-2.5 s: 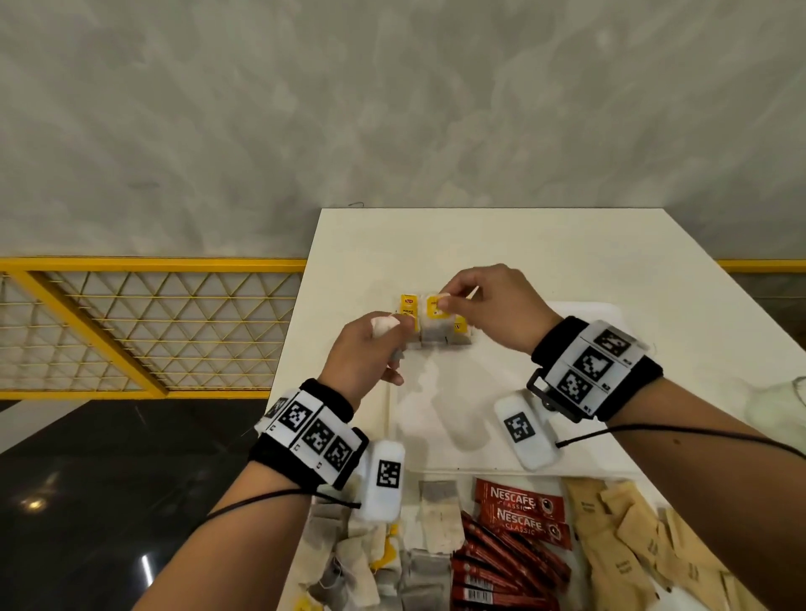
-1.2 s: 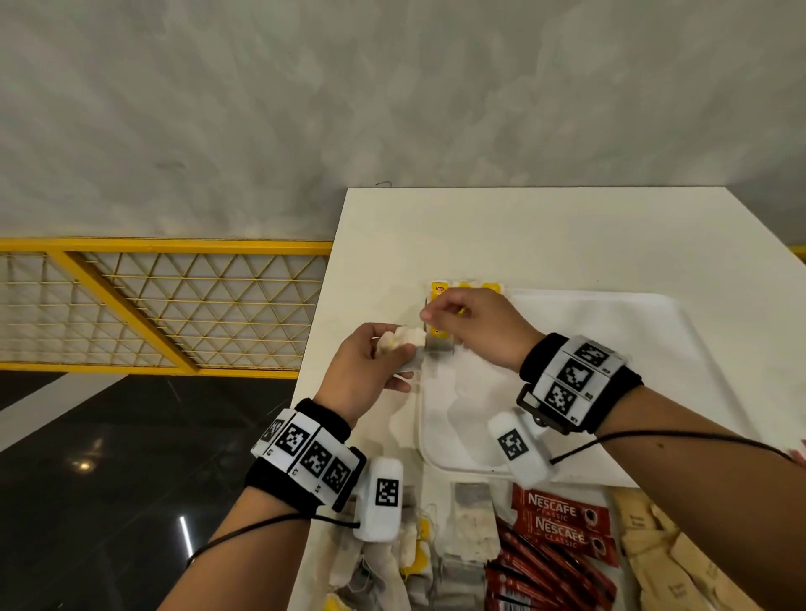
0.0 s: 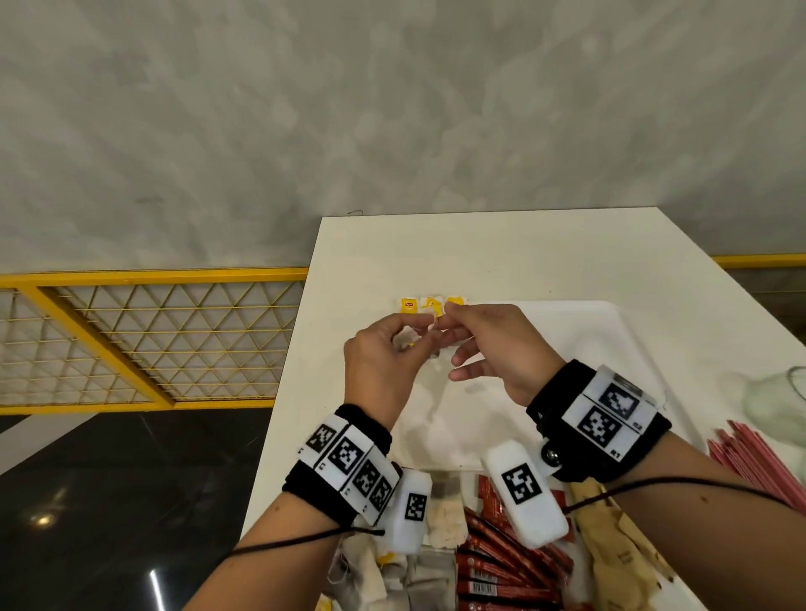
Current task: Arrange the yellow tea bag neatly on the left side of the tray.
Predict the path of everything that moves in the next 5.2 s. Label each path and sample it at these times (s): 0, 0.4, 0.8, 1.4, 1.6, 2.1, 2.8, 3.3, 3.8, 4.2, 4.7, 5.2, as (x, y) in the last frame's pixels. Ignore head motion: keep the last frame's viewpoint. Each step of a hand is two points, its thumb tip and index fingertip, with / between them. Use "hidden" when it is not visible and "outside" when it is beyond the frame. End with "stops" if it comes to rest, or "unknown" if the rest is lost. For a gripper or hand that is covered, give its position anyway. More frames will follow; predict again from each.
yellow-tag tea bag: (422, 338) (426, 321) (435, 312) (434, 344) (435, 343) hidden hidden hidden (435, 342) stops
yellow-tag tea bag: hidden hidden (373, 311) (362, 338) (368, 338) (401, 335) (442, 329) (449, 337) (466, 344) (463, 340) (462, 356) (462, 356)
left hand: (434, 327)/(433, 321) (408, 311)/(416, 311) (400, 310)/(406, 307) (365, 348)/(382, 332) (373, 353)/(384, 321) (412, 355)/(414, 303) (431, 326)/(428, 334) (421, 344)/(422, 347) (403, 352)/(403, 353) (398, 351)/(399, 353) (374, 493)/(375, 479) (389, 521)/(386, 486)
right hand: (447, 304)/(433, 328) (436, 311)/(434, 296) (439, 301)/(439, 302) (437, 340)/(442, 334) (436, 338)/(441, 329) (395, 334)/(404, 332) (450, 284)/(461, 302) (457, 331)/(460, 331) (473, 343)/(481, 338) (464, 336)/(478, 326) (407, 491)/(398, 471) (444, 569)/(423, 488)

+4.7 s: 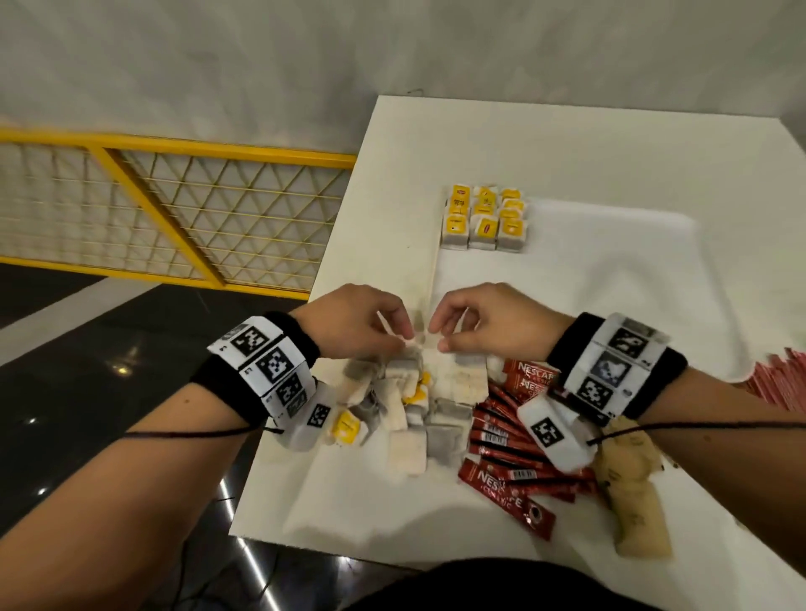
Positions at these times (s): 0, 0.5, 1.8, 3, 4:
yellow-tag tea bag: (469, 382) (458, 385) (496, 238) (469, 243) (459, 229)
yellow-tag tea bag: hidden hidden hidden (424, 179) (455, 209)
left hand: (407, 346)/(409, 336) (417, 375)/(417, 350) (484, 237)/(489, 255) (412, 182)/(417, 195) (445, 211)/(450, 219)
right hand: (438, 348)/(432, 332) (462, 417)/(451, 354) (512, 225)/(505, 202) (474, 243)/(484, 235) (463, 195)/(461, 200)

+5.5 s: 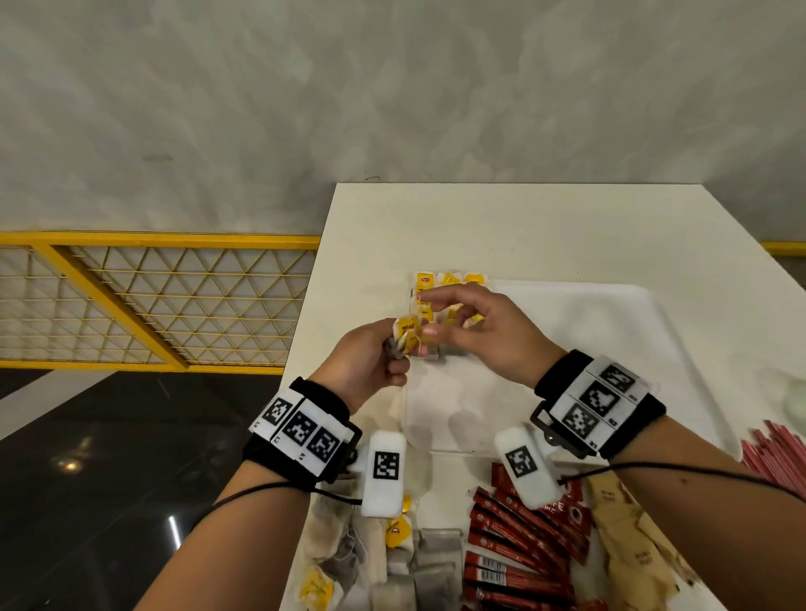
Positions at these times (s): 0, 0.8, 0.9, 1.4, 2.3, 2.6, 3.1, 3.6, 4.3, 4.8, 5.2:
yellow-tag tea bag: (407, 334) (438, 334) (438, 332) (447, 317) (483, 341) stops
yellow-tag tea bag: hidden hidden hidden (411, 308) (395, 327) (402, 329) (424, 308) (425, 374) (424, 345) (424, 354) (424, 354)
yellow-tag tea bag: (399, 502) (399, 502) (399, 502) (399, 502) (399, 502) (399, 502) (399, 502) (399, 502) (399, 502) (400, 520) (403, 520)
left hand: (406, 328)/(423, 332) (432, 324)/(434, 333) (431, 316)/(429, 329) (409, 303)/(412, 308) (389, 321)/(390, 316) (393, 324)/(393, 320) (410, 302)/(411, 300) (381, 310)/(382, 307) (369, 354)/(374, 348) (376, 559)/(393, 503) (386, 538)/(374, 520)
right hand: (425, 327)/(421, 300) (433, 309)/(443, 287) (436, 308)/(447, 287) (460, 307)/(458, 302) (492, 330)/(490, 325) (484, 324)/(491, 313) (428, 287)/(424, 289) (425, 357)/(424, 356) (417, 341)/(419, 323) (390, 562)/(395, 505) (398, 561)/(396, 523)

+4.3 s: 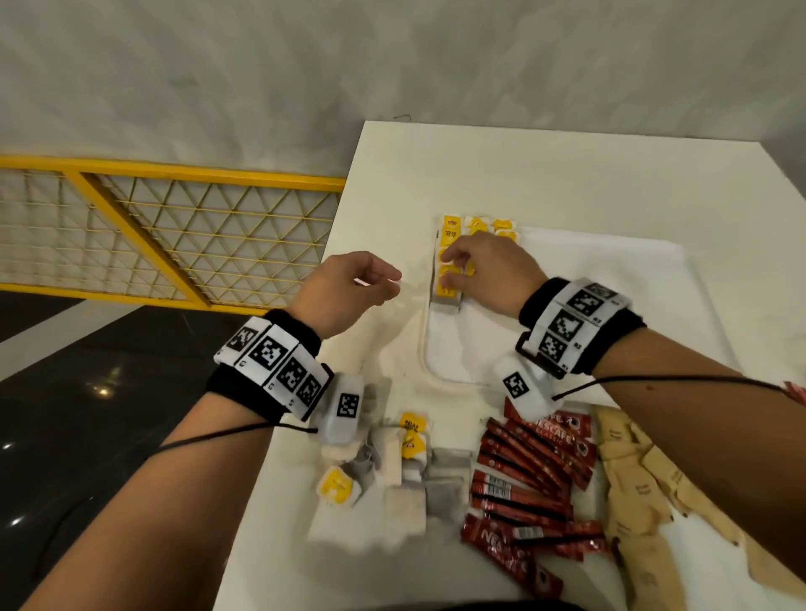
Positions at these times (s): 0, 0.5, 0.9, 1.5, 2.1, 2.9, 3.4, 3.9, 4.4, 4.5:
yellow-tag tea bag: (413, 447) (413, 447) (413, 447) (413, 447) (405, 436) (415, 415) (474, 331) (475, 292) stops
yellow-tag tea bag: (413, 422) (415, 439) (416, 440) (413, 386) (382, 365) (396, 320) (431, 285) (430, 284) (453, 285) (458, 288)
yellow-tag tea bag: (388, 455) (387, 453) (396, 456) (381, 426) (367, 396) (384, 345) (420, 303) (418, 300) (428, 287) (433, 287)
left hand: (394, 285)/(400, 280) (391, 469)/(408, 424) (401, 452)/(391, 435) (411, 378)/(427, 369) (384, 376)/(370, 385) (386, 315)/(378, 339) (422, 275)/(418, 294) (422, 275)/(414, 294) (440, 279)/(427, 292) (446, 280)/(435, 287)
right hand: (441, 278)/(444, 262) (405, 470)/(410, 425) (411, 472)/(410, 441) (412, 391)/(417, 377) (409, 432)/(416, 399) (420, 416)/(432, 399) (474, 326)/(476, 318) (489, 282)/(482, 270) (462, 263)/(457, 267) (461, 272)/(456, 271)

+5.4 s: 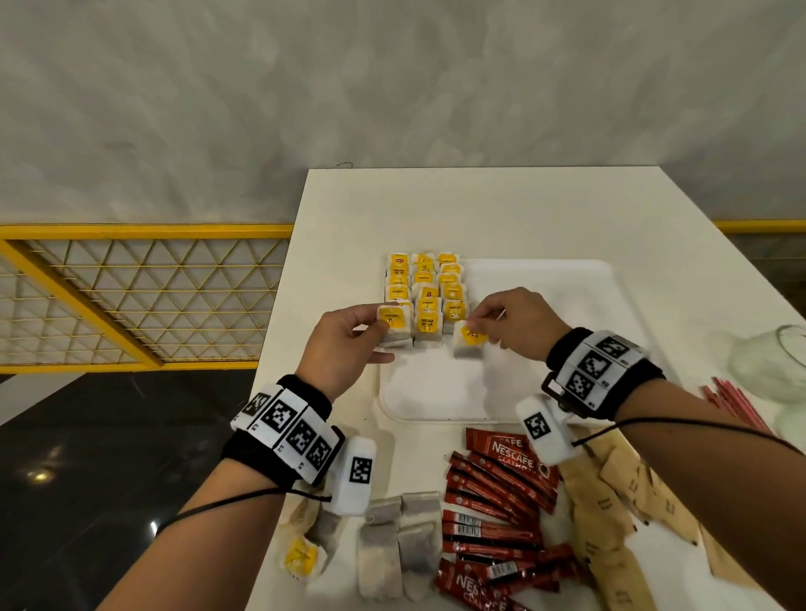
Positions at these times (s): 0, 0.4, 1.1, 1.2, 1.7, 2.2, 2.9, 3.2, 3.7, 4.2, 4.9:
yellow-tag tea bag: (470, 338) (457, 327) stops
yellow-tag tea bag: (394, 324) (396, 329) (404, 314) (408, 319) (401, 351) stops
yellow-tag tea bag: hidden hidden hidden hidden hidden hidden hidden hidden (429, 468) (442, 329) (426, 326)
yellow-tag tea bag: (379, 562) (379, 562) (379, 562) (379, 562) (379, 562) (379, 562) (379, 570) (386, 552) (379, 471) (417, 369) (382, 322)
left hand: (381, 322)/(400, 307) (388, 329)/(394, 309) (392, 331)/(396, 306) (376, 328)/(383, 307) (363, 332)/(370, 315) (356, 335)/(361, 317) (403, 573)/(392, 505) (403, 556)/(392, 513) (382, 454)/(366, 433) (413, 346)/(425, 351) (413, 323)/(409, 303)
right hand: (471, 324)/(470, 327) (460, 315)/(459, 314) (410, 292)/(411, 294) (412, 298)/(413, 302) (401, 333)/(404, 336) (399, 325)/(402, 319) (409, 577)/(415, 487) (408, 562)/(418, 505) (423, 485)/(439, 450) (437, 339)/(432, 320) (424, 332)/(434, 299)

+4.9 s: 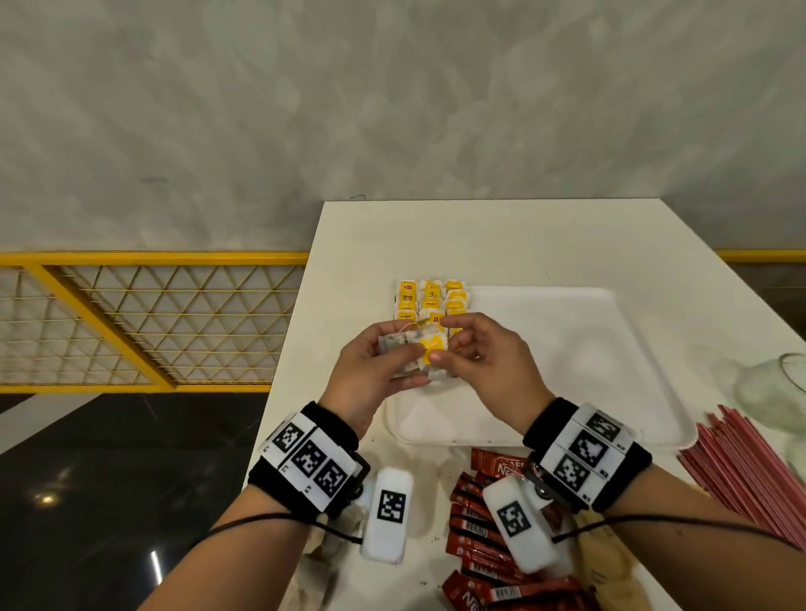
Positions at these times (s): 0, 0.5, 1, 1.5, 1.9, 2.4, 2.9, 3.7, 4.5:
yellow-tag tea bag: (432, 349) (435, 362) (464, 345) (436, 358) (466, 330) (435, 369) stops
yellow-tag tea bag: (401, 343) (409, 337) (391, 337) (413, 323) (368, 324) (379, 347) (413, 355) (480, 389) (468, 367)
yellow-tag tea bag: (390, 345) (385, 342) (368, 335) (384, 321) (346, 322) (357, 348) (384, 354) (425, 358) (419, 353)
left hand: (420, 346)/(416, 328) (412, 334)/(415, 334) (396, 327)/(397, 325) (415, 312)/(419, 308) (374, 316)/(370, 310) (386, 345)/(383, 337) (420, 358)/(411, 338) (418, 353)/(420, 340) (417, 356)/(413, 340)
right hand: (431, 355)/(440, 324) (440, 362)/(435, 342) (440, 353)/(436, 331) (421, 362)/(422, 355) (483, 319)/(470, 322) (445, 358)/(439, 354) (421, 334)/(417, 327) (490, 373)/(489, 376) (476, 334)/(480, 342)

